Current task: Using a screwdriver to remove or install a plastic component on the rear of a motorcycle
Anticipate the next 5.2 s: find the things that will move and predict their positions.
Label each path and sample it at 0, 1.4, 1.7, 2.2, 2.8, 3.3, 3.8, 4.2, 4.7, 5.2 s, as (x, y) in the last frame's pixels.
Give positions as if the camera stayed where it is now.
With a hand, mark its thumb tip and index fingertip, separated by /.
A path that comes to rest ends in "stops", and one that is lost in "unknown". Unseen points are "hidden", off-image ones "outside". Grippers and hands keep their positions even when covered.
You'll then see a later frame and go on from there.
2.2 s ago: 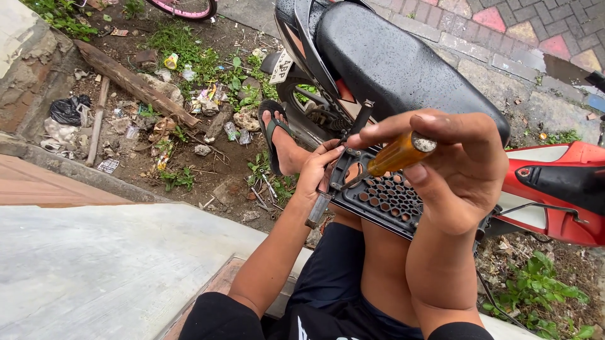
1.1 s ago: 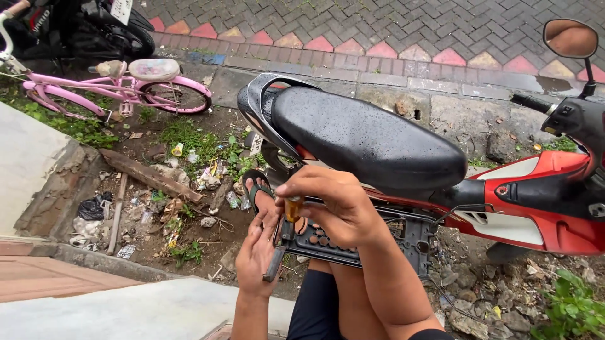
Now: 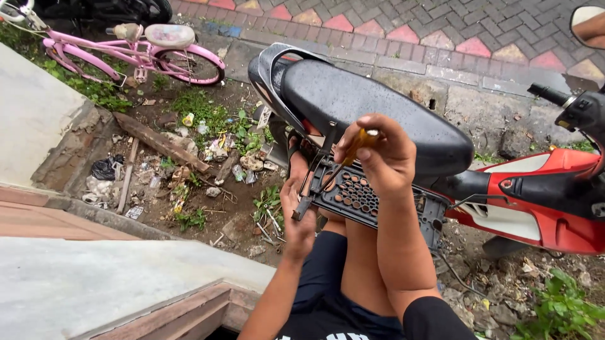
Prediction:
yellow-handled screwdriver: (351, 155) hidden hidden (275, 210) (265, 199) (243, 210) (244, 211) (245, 211) (246, 211) (325, 190)
black perforated plastic luggage rack: (371, 198) (363, 282) (358, 290) (362, 281) (365, 271) (377, 275) (386, 281) (379, 277) (371, 269) (372, 236)
left hand: (313, 204)/(289, 177) (331, 260)/(338, 245) (329, 261)/(336, 247) (330, 264)/(341, 247) (327, 246)/(331, 232) (333, 247)/(342, 237) (313, 250)/(324, 242) (312, 242)/(328, 234) (299, 236)/(318, 227) (320, 215)/(341, 201)
right hand: (363, 150)/(365, 122) (287, 249)/(291, 242) (291, 250)/(285, 239) (276, 220)/(266, 198) (276, 198)/(254, 190) (244, 211)/(228, 214) (255, 214)/(229, 224) (250, 214)/(229, 233) (250, 212)/(228, 207) (323, 210)/(335, 189)

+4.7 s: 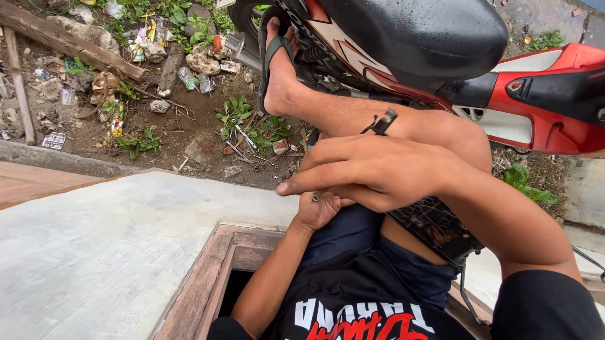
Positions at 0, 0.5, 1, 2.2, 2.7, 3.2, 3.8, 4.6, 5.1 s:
yellow-handled screwdriver: (319, 195) (495, 164) (567, 175) outside (450, 33) (438, 22) (450, 21) (475, 14) (468, 13)
black perforated plastic luggage rack: (421, 212) (463, 192) (477, 183) outside (365, 16) (380, 14) (373, 17) stops
left hand: (324, 178)/(345, 164) (385, 165)/(405, 140) (406, 123)/(433, 119) outside outside (368, 8)/outside (366, 80)/(388, 36) (369, 67)/(397, 28) (363, 53)/(383, 22)
right hand: (326, 195)/(283, 190) (491, 200)/(524, 163) (597, 200)/(598, 168) outside (462, 42)/(463, 38) (445, 32)/(445, 30) (459, 32)/(459, 26) (484, 26)/(486, 19) (478, 25)/(481, 18)

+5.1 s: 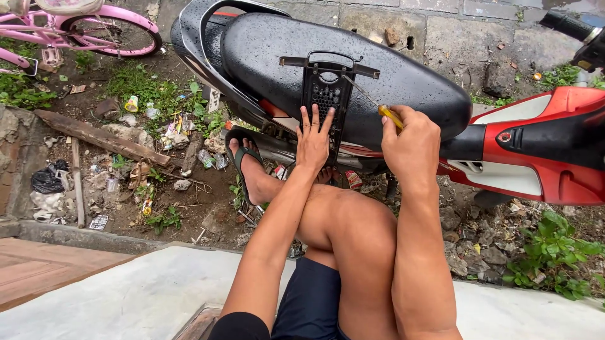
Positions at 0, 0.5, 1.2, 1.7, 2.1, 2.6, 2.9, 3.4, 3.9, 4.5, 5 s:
yellow-handled screwdriver: (379, 108) (380, 106) (390, 113) (402, 107) (455, 89) (438, 91) (410, 100) (400, 119) (394, 118) (405, 108) (402, 109)
black perforated plastic luggage rack: (325, 106) (327, 105) (337, 122) (344, 113) (349, 84) (356, 91) (348, 106) stops
left hand: (325, 134)/(333, 110) (322, 131)/(319, 105) (320, 125)/(316, 96) (326, 101)/(322, 97) (331, 70)/(326, 67) (335, 79)/(332, 76) (328, 94)/(327, 90) (336, 95)/(324, 85) (354, 147)/(333, 105) (356, 147)/(345, 100) (358, 148)/(346, 99)
right hand: (389, 117)/(393, 109) (390, 117)/(395, 109) (400, 117)/(403, 111) (411, 111)/(413, 107) (462, 101)/(469, 86) (448, 96)/(455, 95) (425, 112)/(426, 101) (407, 129)/(410, 121) (402, 128)/(405, 120) (413, 119)/(416, 111) (410, 121)/(413, 111)

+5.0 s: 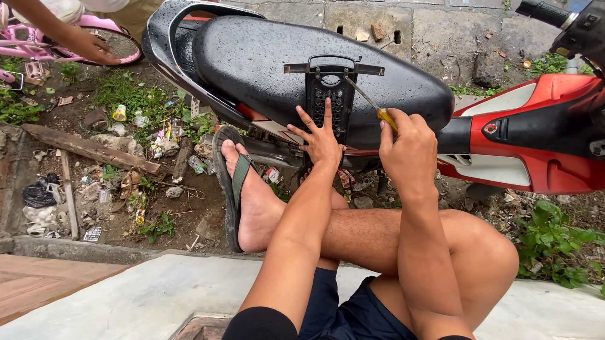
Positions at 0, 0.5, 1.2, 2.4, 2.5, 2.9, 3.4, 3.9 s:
yellow-handled screwdriver: (378, 110) (364, 89) (363, 95) (381, 92) (383, 92) (384, 86) (386, 93) (385, 91)
left hand: (342, 148)/(327, 100) (340, 147)/(318, 101) (336, 139)/(310, 95) (333, 147)/(338, 95) (333, 145)/(338, 96) (319, 129)/(341, 95) (318, 130)/(340, 95) (326, 139)/(338, 96)
right hand: (386, 121)/(389, 110) (371, 103)/(379, 97) (377, 110)/(380, 86) (386, 98)/(396, 96) (385, 96)/(398, 91) (388, 98)/(402, 93) (392, 105)/(401, 90) (394, 107)/(404, 77)

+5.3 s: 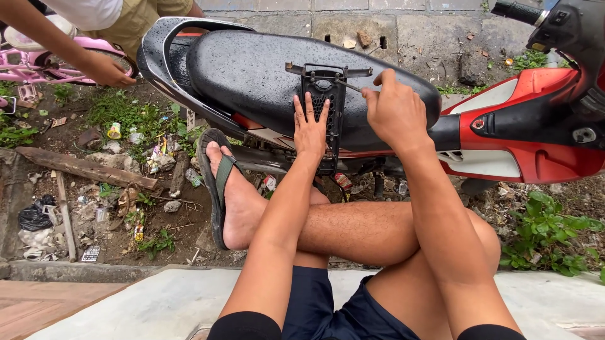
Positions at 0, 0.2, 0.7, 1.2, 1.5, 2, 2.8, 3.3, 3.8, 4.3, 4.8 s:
left hand: (323, 146)/(326, 101) (321, 145)/(327, 101) (322, 146)/(326, 101) (322, 146)/(326, 101) (318, 142)/(327, 101) (318, 141)/(327, 101) (319, 142)/(327, 100) (316, 136)/(327, 99) (314, 135)/(327, 99) unknown
right hand: (365, 90)/(380, 85) (374, 104)/(379, 92) (377, 104)/(387, 73) (374, 89)/(385, 87) (373, 102)/(382, 92) (374, 108)/(384, 88) (373, 105)/(379, 98) (371, 110)/(374, 99) (369, 109)/(385, 95) (372, 100)/(383, 102) (372, 100)/(379, 94)

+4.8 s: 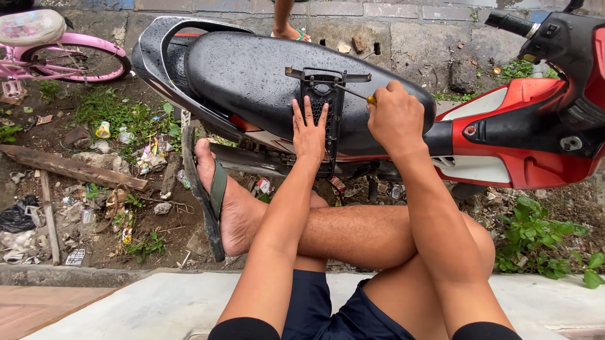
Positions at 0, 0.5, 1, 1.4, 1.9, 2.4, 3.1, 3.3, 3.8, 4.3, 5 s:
yellow-handled screwdriver: (367, 98) (370, 105) (370, 100) (358, 89) (349, 83) (356, 85) (356, 86) (360, 85) (346, 85) (370, 98) (354, 110)
right hand: (372, 108)/(379, 101) (380, 117)/(386, 108) (380, 101)/(385, 113) (375, 93)/(374, 94) (361, 83)/(369, 88) (373, 84)/(375, 84) (372, 87)/(373, 98) (375, 89)/(379, 74) (360, 85)/(363, 92) (377, 103)/(388, 107) (359, 118)/(358, 107)

